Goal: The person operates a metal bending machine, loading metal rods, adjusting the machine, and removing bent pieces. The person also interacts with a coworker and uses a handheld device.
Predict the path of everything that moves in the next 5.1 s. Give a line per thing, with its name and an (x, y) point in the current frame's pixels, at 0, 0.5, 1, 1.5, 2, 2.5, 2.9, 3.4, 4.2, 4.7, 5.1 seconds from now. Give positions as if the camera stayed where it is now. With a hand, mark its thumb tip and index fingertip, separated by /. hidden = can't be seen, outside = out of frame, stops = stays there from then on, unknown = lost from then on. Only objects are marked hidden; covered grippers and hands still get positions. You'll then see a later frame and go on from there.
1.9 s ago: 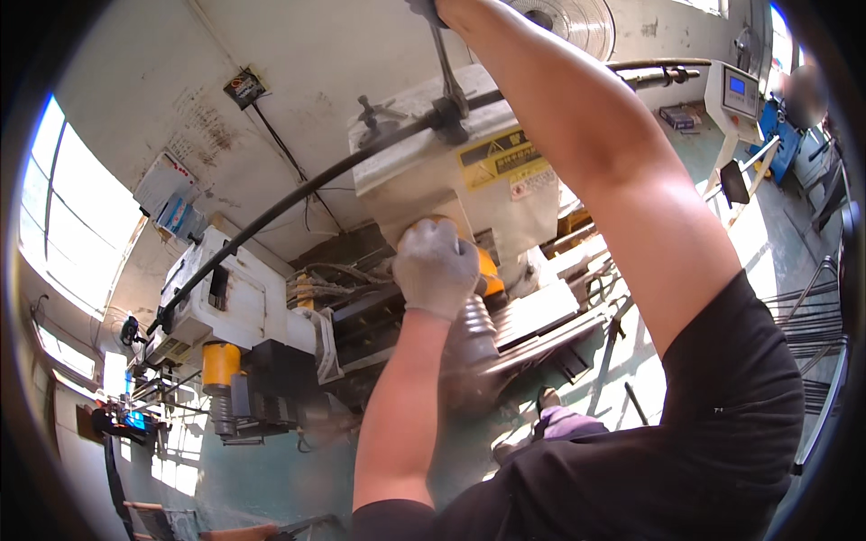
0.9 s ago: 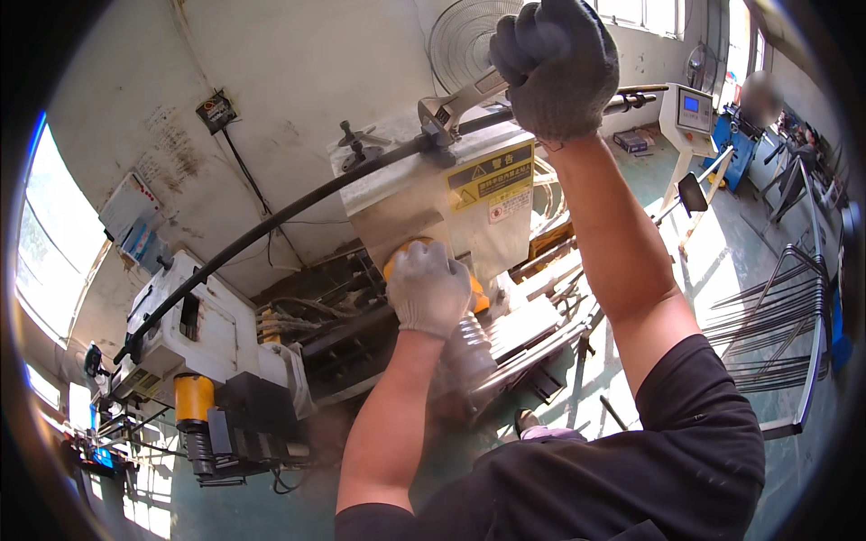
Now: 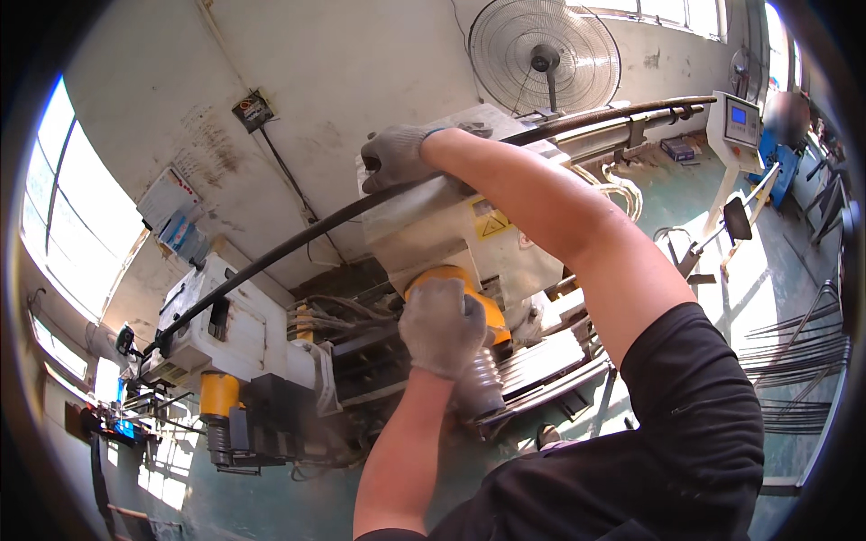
adjustable wrench: (448, 118) (448, 141) stops
dark hex nut: (471, 161) (471, 161) (477, 155) (487, 147) (505, 142) (513, 140) (505, 141) (523, 134) (535, 133) (533, 131) (542, 126)
thin black hand tool: hidden hidden hidden hidden hidden hidden (470, 291) (478, 286) (477, 287) (480, 288) (434, 182)
left hand: (464, 300)/(461, 293) (461, 295)/(460, 291) (468, 297)/(466, 292) (471, 289)/(470, 282) (472, 286)/(471, 285) (479, 283)/(477, 274) (475, 284)/(473, 275) (483, 275)/(481, 266) (481, 278)/(481, 269) (484, 277)/(484, 266) (432, 145)/(422, 143)
right hand: (365, 180)/(378, 170) (466, 107)/(471, 114) (476, 122)/(481, 128) (485, 130)/(489, 128) (500, 106)/(504, 129) (534, 79)/(524, 106) (502, 123)/(512, 130) (524, 100)/(529, 115) (536, 79)/(533, 106) (544, 82)/(540, 104) (546, 86)/(546, 96)

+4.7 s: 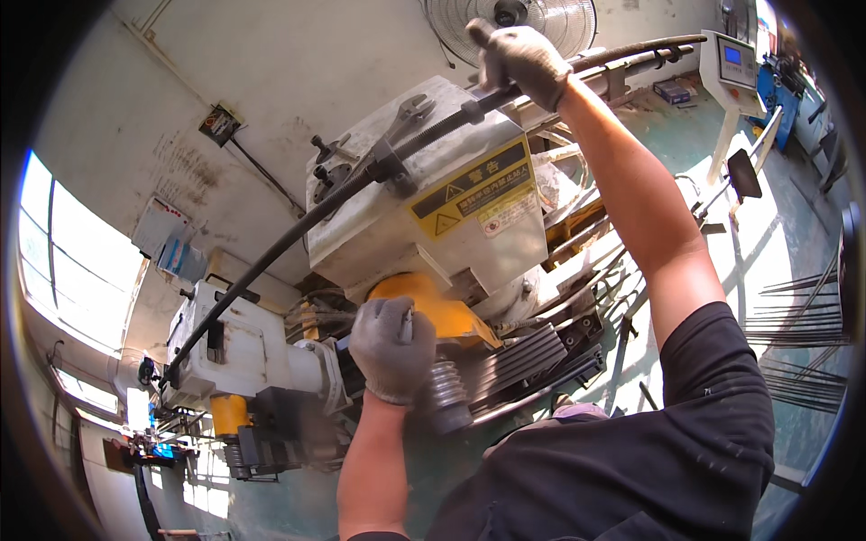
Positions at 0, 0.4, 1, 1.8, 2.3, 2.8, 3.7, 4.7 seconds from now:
dark hex nut: (472, 112) (489, 100) (494, 98) hidden hidden hidden hidden hidden
thin black hand tool: (406, 327) (343, 213) (327, 217) (312, 516) hidden hidden hidden hidden
left hand: (411, 313)/(408, 302) (332, 172)/(325, 169) (368, 145)/(360, 145) (319, 512)/(318, 510) (319, 533)/(322, 532) (255, 513)/(259, 513) (206, 461)/(209, 462) (187, 379)/(189, 379)
right hand: (461, 53)/(470, 80) (466, 57)/(481, 65) (479, 65)/(491, 73) (599, 398)/(596, 403) (431, 485)/(441, 482) (284, 498)/(294, 498) (229, 436)/(234, 437) (156, 392)/(160, 384)

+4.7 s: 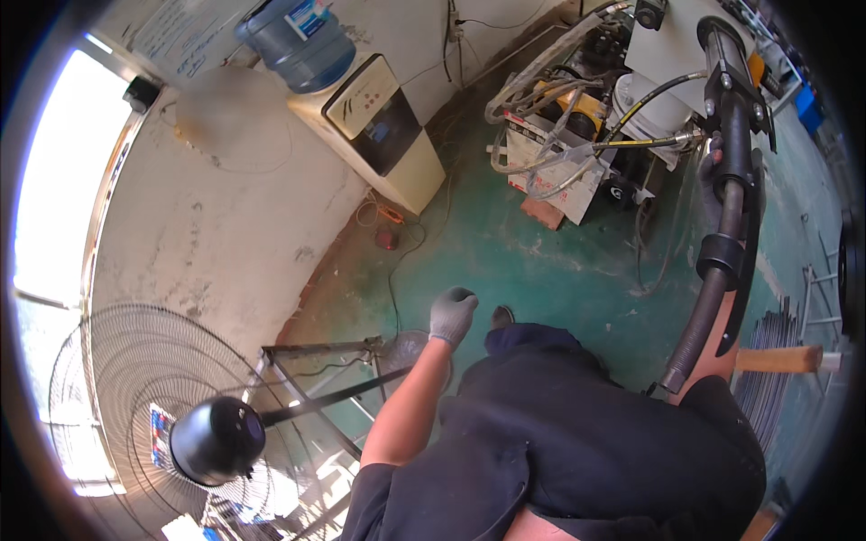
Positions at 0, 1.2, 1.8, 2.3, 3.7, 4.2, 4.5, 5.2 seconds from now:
combination spanner: hidden outside outside outside outside (636, 7) stops
left hand: (473, 299)/(473, 298) (470, 31)/(470, 35) (486, 4)/(487, 7) outside outside outside outside outside
right hand: (757, 157)/(719, 132) outside outside outside outside outside/(638, 2) stops

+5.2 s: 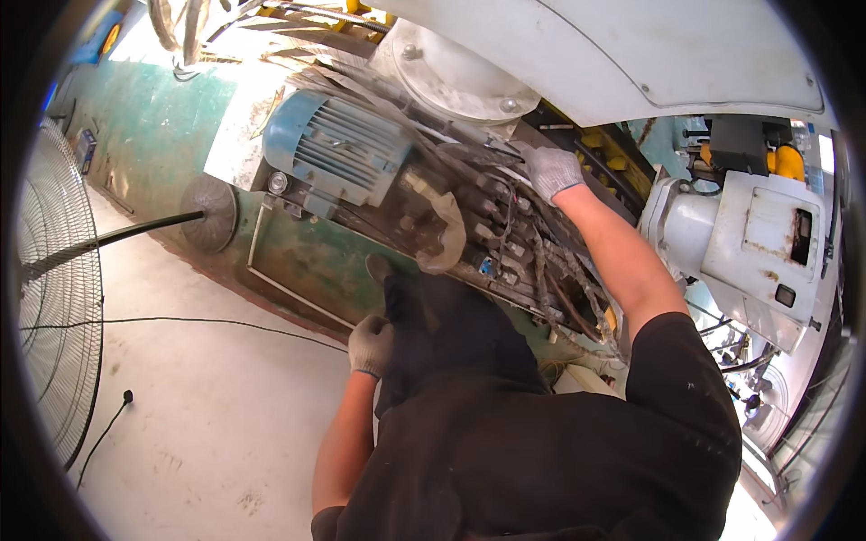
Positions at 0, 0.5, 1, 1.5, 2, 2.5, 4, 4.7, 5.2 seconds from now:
combination spanner: (509, 151) (517, 152) (523, 149) (534, 143) (525, 131) (441, 154) (474, 188) (470, 105) (418, 94)
left hand: (386, 325)/(385, 324) (390, 308)/(388, 307) (399, 302)/(398, 301) (405, 285)/(403, 285) (353, 260)/(350, 260) (318, 233)/(314, 235) (353, 243)/(350, 246) (335, 254)/(333, 255) (319, 263)/(318, 266)
right hand: (533, 161)/(532, 159) (540, 161)/(539, 160) (541, 159)/(539, 151) (566, 119)/(558, 123) (566, 116)/(553, 122) (406, 89)/(419, 94) (479, 125)/(485, 135) (497, 89)/(500, 84) (439, 86)/(443, 93)

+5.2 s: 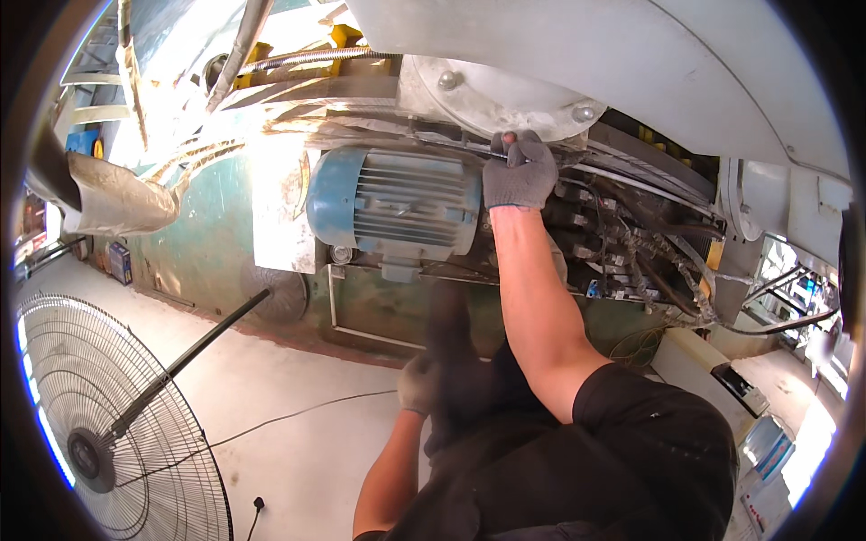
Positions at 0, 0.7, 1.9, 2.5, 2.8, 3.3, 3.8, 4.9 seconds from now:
combination spanner: (492, 156) (459, 195) (451, 156) (437, 154) (433, 166) (299, 165) (313, 159) (427, 153)
left hand: (435, 363)/(433, 362) (431, 359)/(429, 357) (428, 351)/(429, 350) (422, 349)/(422, 348) (412, 371)/(413, 370) (407, 365)/(409, 364) (415, 359)/(416, 360) (444, 347)/(444, 348)
right hand: (521, 147)/(529, 155) (482, 203)/(479, 206) (467, 160)/(479, 159) (456, 159)/(466, 157) (448, 175)/(456, 166) (308, 178)/(330, 163) (325, 163)/(331, 154) (437, 149)/(443, 142)

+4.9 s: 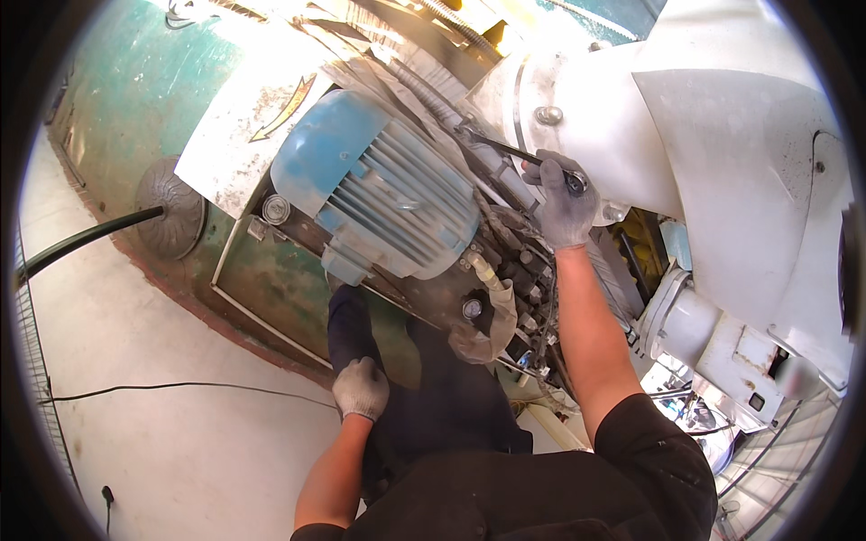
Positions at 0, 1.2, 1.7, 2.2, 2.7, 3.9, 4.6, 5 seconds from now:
combination spanner: (521, 154) (346, 80) (493, 124) (508, 143) (486, 133) hidden hidden hidden
left hand: (373, 371)/(370, 371) (353, 359)/(349, 361) (360, 351)/(356, 352) (378, 353)/(372, 355) (371, 352)/(364, 352) (353, 392)/(346, 386) (454, 419)/(433, 402) (493, 450)/(478, 435)
right hand: (546, 160)/(539, 156) (373, 85)/(372, 82) (521, 117)/(521, 117) (530, 146)/(530, 143) (501, 130)/(504, 126) (393, 62)/(398, 53) unknown

